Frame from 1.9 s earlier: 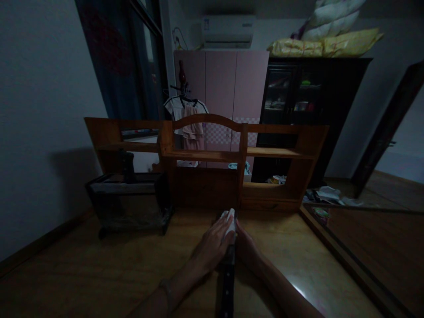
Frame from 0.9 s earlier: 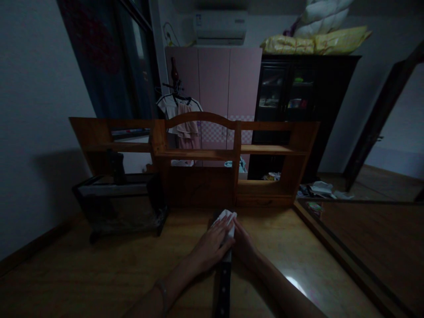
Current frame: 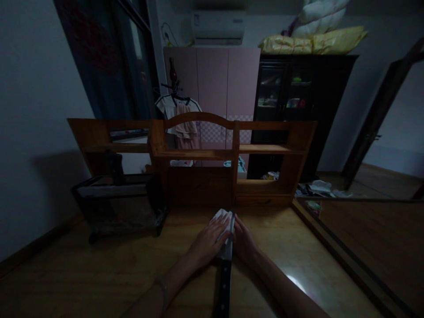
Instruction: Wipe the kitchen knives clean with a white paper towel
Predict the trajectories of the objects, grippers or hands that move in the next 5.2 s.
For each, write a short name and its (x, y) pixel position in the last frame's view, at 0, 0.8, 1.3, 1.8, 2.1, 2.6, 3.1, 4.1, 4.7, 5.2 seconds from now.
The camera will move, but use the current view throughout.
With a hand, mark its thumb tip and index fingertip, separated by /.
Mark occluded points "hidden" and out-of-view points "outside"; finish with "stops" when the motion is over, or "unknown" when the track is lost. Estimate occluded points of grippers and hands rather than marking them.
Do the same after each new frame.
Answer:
white paper towel: (224, 219) (219, 215) (226, 222) (226, 225) (229, 227) (225, 226) (229, 230) (233, 237) (217, 223) (230, 243)
left hand: (229, 234)/(234, 219) (222, 226)/(224, 210) (230, 235)/(238, 222) (226, 230)/(233, 216) (233, 240)/(243, 229) (228, 232)/(236, 222) (232, 238)/(242, 227) (234, 241)/(245, 234) (218, 223)/(225, 220) (233, 242)/(244, 235)

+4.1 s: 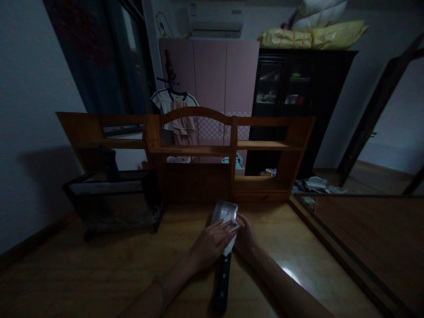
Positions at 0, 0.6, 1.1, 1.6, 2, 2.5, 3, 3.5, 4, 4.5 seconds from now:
white paper towel: (230, 232) (214, 219) (227, 239) (219, 224) (226, 237) (224, 232) (225, 222) (214, 217) (225, 228) (220, 215)
left hand: (231, 237)/(242, 229) (215, 219)/(223, 216) (230, 238)/(241, 231) (221, 224)/(229, 221) (226, 235)/(239, 228) (223, 228)/(234, 226) (224, 231)/(236, 218) (220, 225)/(226, 215) (228, 233)/(238, 222) (222, 225)/(227, 210)

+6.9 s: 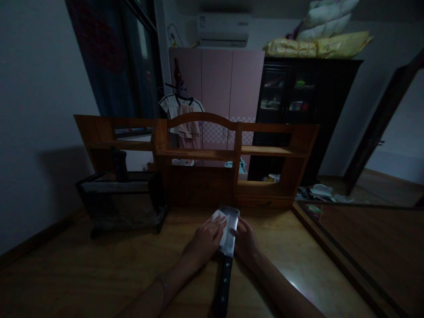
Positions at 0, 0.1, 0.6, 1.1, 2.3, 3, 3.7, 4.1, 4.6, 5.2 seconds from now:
white paper towel: (221, 223) (217, 220) (228, 223) (216, 220) (218, 219) (224, 223) (229, 228) (225, 225) (220, 223) (220, 224)
left hand: (223, 228)/(231, 222) (221, 226)/(228, 219) (230, 236)/(239, 223) (218, 224)/(223, 216) (219, 224)/(226, 215) (226, 234)/(235, 225) (231, 239)/(242, 229) (228, 236)/(238, 228) (226, 234)/(233, 226) (225, 233)/(231, 226)

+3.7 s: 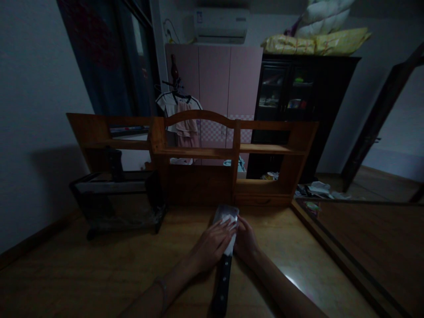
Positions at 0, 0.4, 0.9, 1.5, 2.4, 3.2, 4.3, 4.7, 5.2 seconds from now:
white paper towel: (229, 227) (224, 224) (219, 222) (219, 223) (226, 226) (233, 231) (229, 229) (230, 231) (220, 221)
left hand: (230, 238)/(241, 228) (227, 235)/(237, 227) (225, 233)/(232, 224) (224, 232)/(231, 224) (229, 236)/(239, 226) (237, 248)/(247, 238) (230, 239)/(241, 227) (232, 241)/(243, 232) (222, 230)/(230, 219)

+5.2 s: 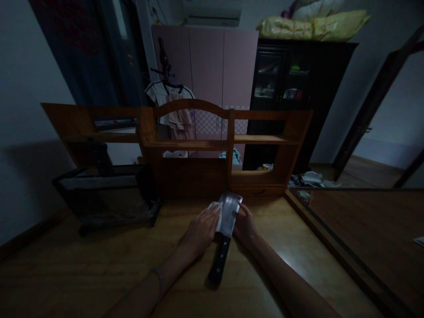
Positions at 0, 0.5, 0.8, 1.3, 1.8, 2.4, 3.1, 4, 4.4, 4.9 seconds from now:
white paper towel: (215, 212) (225, 217) (217, 211) (225, 221) (220, 212) (224, 219) (220, 215) (216, 213) (227, 226) (218, 211)
left hand: (217, 220)/(225, 210) (225, 227)/(236, 216) (220, 221)/(228, 211) (225, 229)/(237, 218) (220, 222)/(230, 211) (225, 229)/(236, 220) (222, 224)/(232, 215) (219, 221)/(226, 211) (229, 234)/(242, 224) (222, 223)/(231, 213)

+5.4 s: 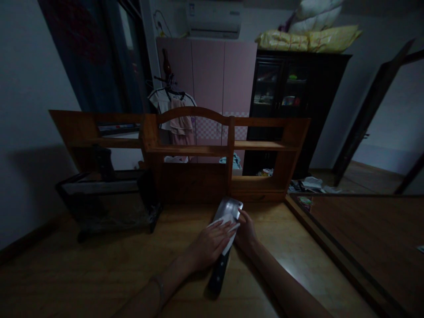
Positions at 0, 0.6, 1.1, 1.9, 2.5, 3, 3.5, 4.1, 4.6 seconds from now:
white paper towel: (227, 231) (219, 219) (221, 220) (224, 222) (212, 214) (226, 222) (219, 213) (218, 217) (226, 222)
left hand: (228, 240)/(240, 230) (219, 226)/(227, 214) (222, 231)/(233, 221) (225, 235)/(237, 225) (210, 222)/(217, 210) (226, 234)/(234, 221) (216, 224)/(224, 210) (218, 227)/(225, 215) (227, 237)/(237, 224)

